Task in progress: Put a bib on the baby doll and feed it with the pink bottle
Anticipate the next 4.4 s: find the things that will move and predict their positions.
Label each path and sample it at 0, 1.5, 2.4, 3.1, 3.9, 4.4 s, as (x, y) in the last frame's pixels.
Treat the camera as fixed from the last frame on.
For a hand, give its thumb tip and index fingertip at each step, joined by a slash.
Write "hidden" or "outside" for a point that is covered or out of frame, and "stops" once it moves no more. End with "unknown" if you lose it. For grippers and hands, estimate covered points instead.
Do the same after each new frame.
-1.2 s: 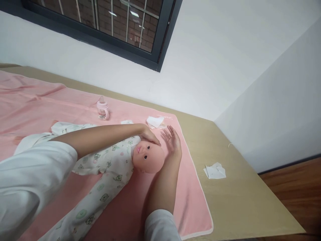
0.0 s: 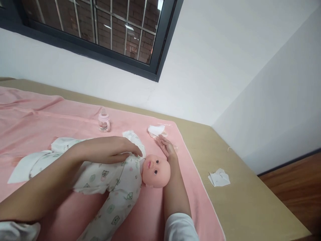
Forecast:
baby doll in patterned onesie: (115, 174) (106, 157) stops
white tissue: (156, 130) (137, 156) (138, 150) (144, 171) (143, 169) (143, 166)
left hand: (127, 156)/(140, 157) (129, 159)/(136, 149) (138, 152)/(131, 154) (143, 164)/(135, 166) (143, 162)/(138, 166) (141, 158)/(139, 163)
right hand: (161, 141)/(160, 135) (140, 149)/(132, 145) (138, 141)/(135, 128) (159, 139)/(158, 137) (159, 142)/(158, 141) (160, 142)/(159, 141)

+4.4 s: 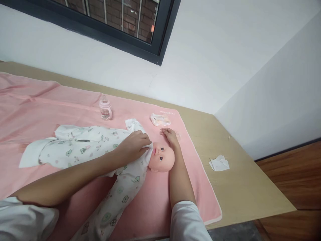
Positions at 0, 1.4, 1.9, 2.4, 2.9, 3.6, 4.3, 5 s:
white tissue: (147, 153) (151, 153) (150, 153) (150, 150) (150, 154) (148, 159) (148, 154) (150, 146)
left hand: (146, 145)/(144, 150) (143, 147)/(152, 154) (144, 150)/(152, 155) (140, 147)/(152, 149) (141, 147)/(148, 152) (149, 153)/(144, 156) (147, 149)/(144, 152) (141, 144)/(152, 146)

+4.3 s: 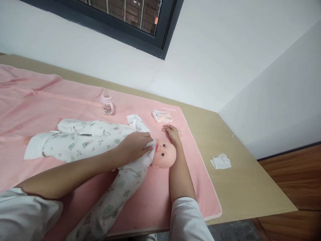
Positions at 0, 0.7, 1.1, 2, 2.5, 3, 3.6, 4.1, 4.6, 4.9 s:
white tissue: (150, 150) (152, 142) (153, 142) (154, 146) (153, 144) (142, 127) (139, 122) (152, 123) (167, 119) (162, 111)
left hand: (149, 145)/(146, 148) (143, 140)/(154, 143) (141, 140)/(156, 140) (144, 145)/(149, 152) (142, 141)/(146, 147) (140, 127)/(143, 133) (129, 118)/(136, 120) (120, 105)/(127, 104) (93, 90)/(97, 91) (94, 91)/(99, 92)
right hand: (165, 127)/(164, 126) (165, 127)/(164, 126) (165, 126)/(164, 126) (165, 126)/(164, 126) (165, 126)/(164, 126) (167, 125)/(166, 123) (139, 128)/(139, 110) (160, 118)/(165, 119) (172, 112)/(168, 110) (169, 110)/(167, 104)

